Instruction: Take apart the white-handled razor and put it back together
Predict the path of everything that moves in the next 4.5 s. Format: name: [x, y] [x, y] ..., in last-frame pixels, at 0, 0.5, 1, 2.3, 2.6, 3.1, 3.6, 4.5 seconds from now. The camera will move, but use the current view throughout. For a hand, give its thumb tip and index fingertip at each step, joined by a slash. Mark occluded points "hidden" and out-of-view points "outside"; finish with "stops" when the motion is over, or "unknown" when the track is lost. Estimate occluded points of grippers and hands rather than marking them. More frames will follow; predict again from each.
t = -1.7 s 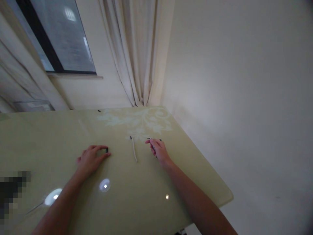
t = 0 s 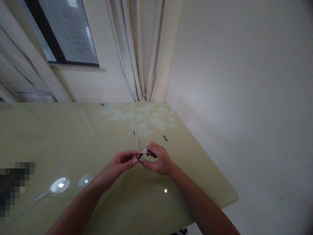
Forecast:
white-handled razor: [149, 153] [147, 153] [148, 154] [147, 154] [148, 154] [156, 139] [174, 134] hidden
razor blade cartridge: [139, 157] [135, 151] [135, 151] [136, 152] [136, 152] [148, 136] [168, 131] hidden
left hand: [138, 160]/[142, 154] [135, 155]/[137, 145] [134, 156]/[137, 145] [137, 157]/[138, 147] [138, 158]/[138, 146] [137, 155]/[136, 141] [139, 158]/[135, 155] [165, 146]/[161, 150]
right hand: [140, 161]/[142, 156] [142, 154]/[138, 156] [142, 153]/[140, 157] [141, 153]/[143, 163] [141, 153]/[143, 161] [151, 140]/[149, 138] [171, 133]/[170, 135] [172, 125]/[166, 132]

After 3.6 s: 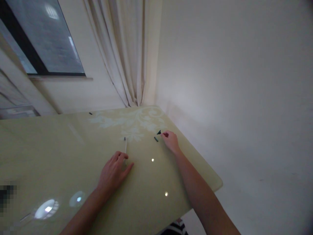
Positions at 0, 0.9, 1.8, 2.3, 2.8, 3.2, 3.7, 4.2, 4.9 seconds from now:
razor blade cartridge: [156, 139] hidden [127, 151] [134, 155] [137, 159] [127, 153] stops
white toothbrush: [126, 147] hidden [148, 138] [139, 144] [137, 147] [133, 149] [134, 151] [132, 154] [135, 149]
left hand: [131, 162]/[128, 159] [156, 147]/[153, 151] [127, 153]/[126, 148] [134, 159]/[132, 151] [136, 163]/[133, 156] [129, 156]/[127, 148] stops
right hand: [161, 134]/[161, 135] [160, 126]/[156, 133] [139, 143]/[139, 148] [134, 153]/[137, 156] [132, 158]/[137, 160] [137, 152]/[137, 163] [136, 154]/[141, 163] [136, 153]/[142, 163] [137, 151]/[143, 160]

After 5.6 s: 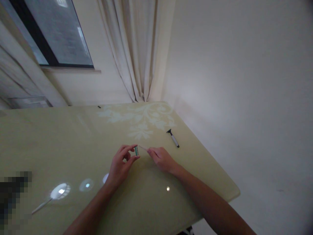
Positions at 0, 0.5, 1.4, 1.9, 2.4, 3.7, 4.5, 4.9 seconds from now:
right hand: [147, 151]/[152, 160] [146, 153]/[152, 161] [148, 151]/[154, 160] [147, 152]/[153, 161] [148, 150]/[153, 160] [145, 148]/[147, 152] stops

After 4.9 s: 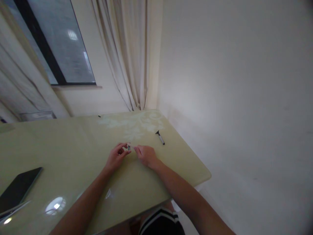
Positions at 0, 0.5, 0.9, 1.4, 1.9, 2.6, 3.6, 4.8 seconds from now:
razor blade cartridge: [129, 148] [128, 147] [128, 147] [129, 147] [128, 148] [129, 147] [151, 140] hidden
white toothbrush: [135, 148] [136, 147] [134, 150] [136, 148] [137, 146] [137, 147] hidden [171, 139]
left hand: [130, 151]/[130, 144] [129, 150]/[129, 143] [130, 150]/[129, 144] [130, 151]/[130, 144] [130, 150]/[130, 144] [130, 151]/[130, 144] [153, 142]/[151, 138] [134, 150]/[133, 148]

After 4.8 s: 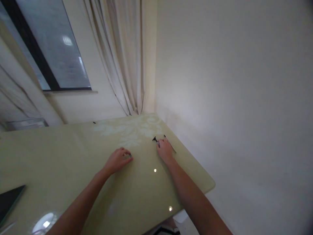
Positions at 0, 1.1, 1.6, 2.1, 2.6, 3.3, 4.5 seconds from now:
white-handled razor: [157, 142] [119, 152] [120, 156] [120, 156] [118, 156] [125, 154] [126, 162]
razor blade cartridge: [154, 138] [117, 148] [117, 148] [117, 148] [115, 149] [122, 142] [117, 161]
white toothbrush: [171, 145] [171, 145] [171, 143] [150, 142] [130, 150] [129, 147] [130, 151]
left hand: [131, 158]/[130, 156] [107, 158]/[107, 154] [105, 158]/[105, 155] [106, 158]/[104, 155] [121, 159]/[115, 168] [126, 164]/[122, 169] [120, 166]/[122, 155]
right hand: [158, 144]/[158, 143] [119, 155]/[120, 153] [171, 141]/[173, 139] [154, 146]/[152, 144] [133, 156]/[130, 153] [125, 149]/[122, 155] [122, 160]/[126, 168]

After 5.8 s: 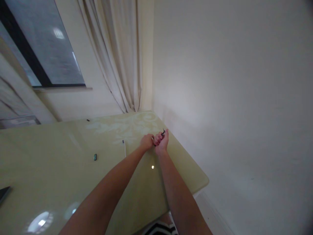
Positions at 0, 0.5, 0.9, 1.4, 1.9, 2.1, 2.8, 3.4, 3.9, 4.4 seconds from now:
white-handled razor: [161, 136] [162, 137] [155, 137] [137, 148] [134, 150] [132, 151] [133, 151] [134, 152] [132, 153] [129, 164]
razor blade cartridge: [95, 157] [95, 157] [96, 156] [97, 155] [114, 157] [115, 159] [115, 158] [116, 159] [116, 158] [115, 164]
razor blade cartridge: [139, 144] [152, 139] stops
left hand: [155, 144]/[155, 140] [154, 144]/[153, 136] [108, 146]/[111, 146] [98, 157]/[99, 153] [117, 159]/[119, 151] [118, 161]/[119, 152] [118, 161]/[120, 152] [119, 162]/[121, 153] [114, 156]/[118, 157] [117, 159]/[120, 167]
right hand: [167, 128]/[162, 138] [168, 128]/[162, 139] [159, 127]/[155, 140] [131, 139]/[135, 149] [118, 158]/[119, 156] [118, 158]/[117, 159] [119, 158]/[118, 160] [119, 159]/[118, 160] [118, 159]/[119, 160] [120, 165]/[118, 159]

